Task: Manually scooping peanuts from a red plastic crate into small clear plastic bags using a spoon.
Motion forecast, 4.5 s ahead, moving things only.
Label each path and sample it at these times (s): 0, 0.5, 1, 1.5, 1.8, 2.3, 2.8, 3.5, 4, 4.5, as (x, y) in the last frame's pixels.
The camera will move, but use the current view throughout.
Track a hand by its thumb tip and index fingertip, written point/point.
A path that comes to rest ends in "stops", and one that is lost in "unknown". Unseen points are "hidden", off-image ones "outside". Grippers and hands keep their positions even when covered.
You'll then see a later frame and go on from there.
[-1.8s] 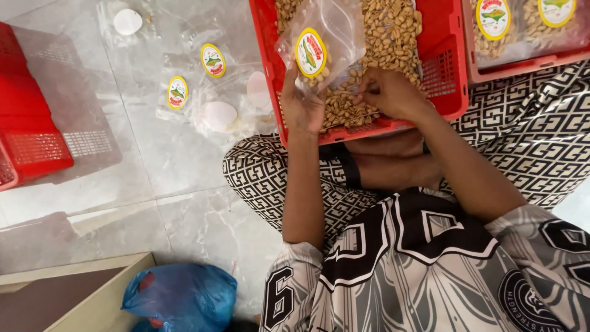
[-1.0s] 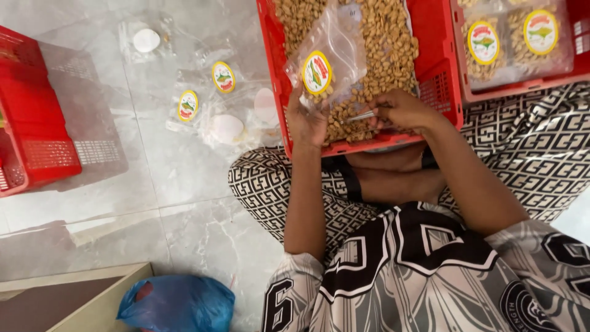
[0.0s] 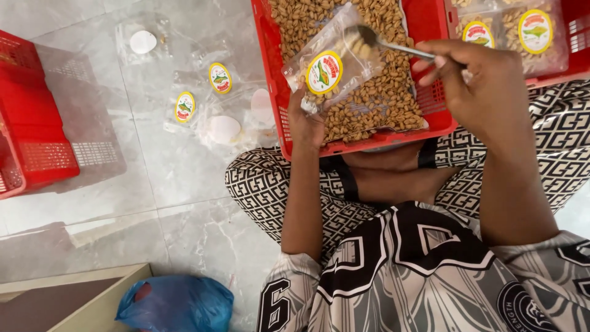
clear plastic bag with yellow oval label: (333, 61) (339, 61) (316, 62) (327, 59) (329, 60) (302, 60) (365, 69) (380, 105) (374, 114) (379, 125)
metal spoon: (400, 48) (379, 107) (362, 108) (436, 23) (410, 29) (418, 28) (399, 108) hidden hidden hidden
left hand: (305, 86)/(307, 81) (307, 87)/(311, 77) (293, 90)/(298, 87) (302, 89)/(304, 85) (306, 89)/(306, 87) (294, 90)/(299, 77) (332, 96)/(330, 79) (377, 109)/(369, 104) (364, 100)/(362, 108) (378, 99)/(374, 103)
right hand: (442, 55)/(423, 43) (393, 117)/(385, 107) (385, 102)/(372, 102) (478, 34)/(457, 30) (450, 32)/(431, 28) (462, 39)/(444, 31) (390, 116)/(386, 86) (381, 92)/(384, 85) (368, 102)/(372, 105) (369, 101)/(369, 100)

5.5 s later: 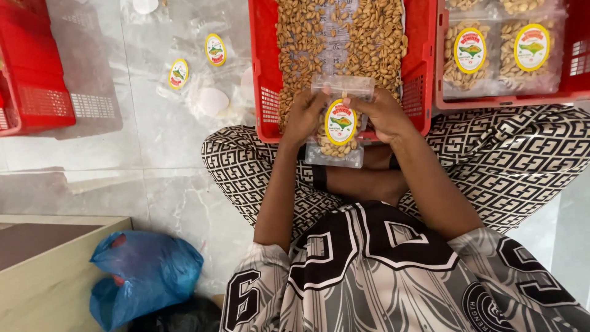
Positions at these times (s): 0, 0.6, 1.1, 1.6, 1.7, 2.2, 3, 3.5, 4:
clear plastic bag with yellow oval label: (339, 121) (351, 121) (351, 123) (351, 122) (350, 123) (349, 125) (328, 96) (326, 94) (339, 85)
left hand: (330, 89)/(333, 102) (344, 101)/(345, 103) (346, 102)/(348, 102) (342, 98)/(345, 98) (334, 94)/(340, 103) (334, 93)/(336, 111) (312, 80)/(317, 86) (335, 96)/(329, 94) (344, 108)/(334, 95)
right hand: (340, 97)/(344, 98) (345, 94)/(349, 101) (347, 90)/(349, 97) (353, 78)/(354, 92) (350, 82)/(352, 90) (355, 90)/(349, 79) (333, 107)/(337, 110) (323, 114)/(335, 122) (332, 108)/(334, 105)

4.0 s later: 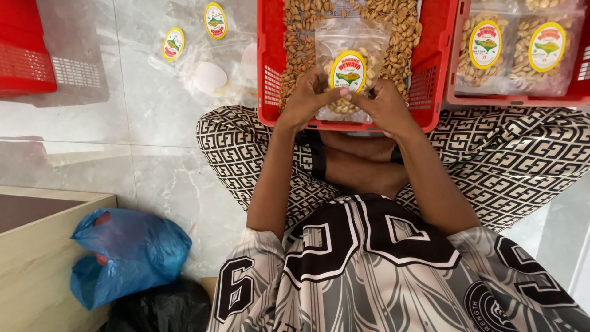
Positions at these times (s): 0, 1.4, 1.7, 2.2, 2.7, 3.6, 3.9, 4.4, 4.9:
clear plastic bag with yellow oval label: (349, 69) (358, 79) (361, 75) (357, 92) (351, 108) (344, 111) (342, 117) (343, 113) (343, 105)
left hand: (352, 94)/(342, 80) (352, 89)/(347, 73) (355, 105)/(346, 60) (344, 96)/(341, 78) (346, 87)/(348, 90) (343, 80)/(340, 77) (347, 87)/(342, 69) (343, 93)/(339, 57) (329, 71)/(327, 55)
right hand: (340, 94)/(341, 91) (364, 70)/(364, 80) (353, 81)/(358, 71) (368, 69)/(364, 78) (363, 72)/(362, 83) (351, 81)/(351, 80) (345, 94)/(342, 86) (345, 83)/(347, 80) (363, 71)/(359, 73)

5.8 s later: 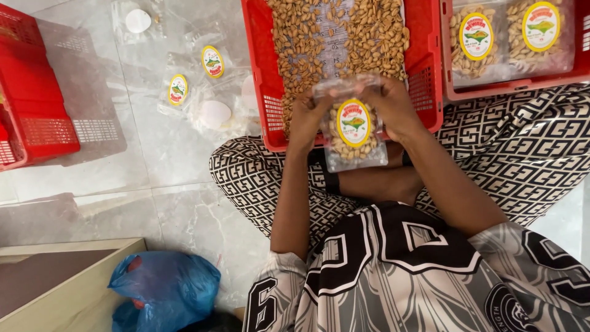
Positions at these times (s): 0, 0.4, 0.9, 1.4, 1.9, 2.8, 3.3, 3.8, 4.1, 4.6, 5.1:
clear plastic bag with yellow oval label: (352, 123) (353, 124) (354, 124) (354, 125) (352, 123) (355, 115) (357, 129) (358, 120) (370, 103) (353, 89) (350, 90)
left hand: (336, 95)/(337, 92) (335, 89)/(339, 92) (347, 95)/(343, 90) (349, 96)/(344, 91) (342, 96)/(342, 90) (324, 88)/(324, 92) (348, 97)/(343, 95) (324, 84)/(328, 89) (361, 120)/(362, 108) (358, 111)/(353, 104) (353, 93)/(353, 99)
right hand: (357, 84)/(355, 89) (357, 82)/(353, 89) (346, 92)/(349, 93) (347, 90)/(350, 90) (352, 89)/(355, 90) (373, 73)/(372, 84) (347, 89)/(350, 90) (375, 70)/(364, 87) (404, 62)/(384, 61) (356, 97)/(352, 91) (353, 96)/(347, 95)

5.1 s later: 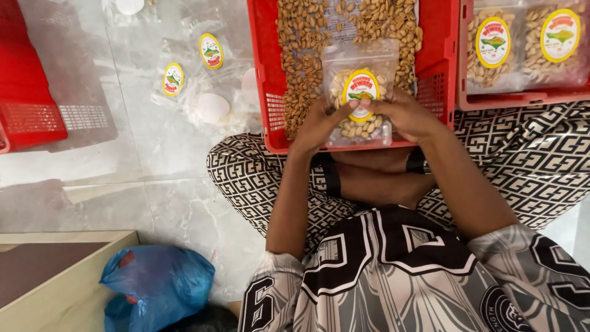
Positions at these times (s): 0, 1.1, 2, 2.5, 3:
clear plastic bag with yellow oval label: (360, 93) (358, 109) (354, 80) (359, 89) (360, 105)
left hand: (365, 98)/(363, 104) (356, 94)/(359, 101) (361, 103)/(353, 99) (365, 105)/(353, 104) (364, 99)/(361, 106)

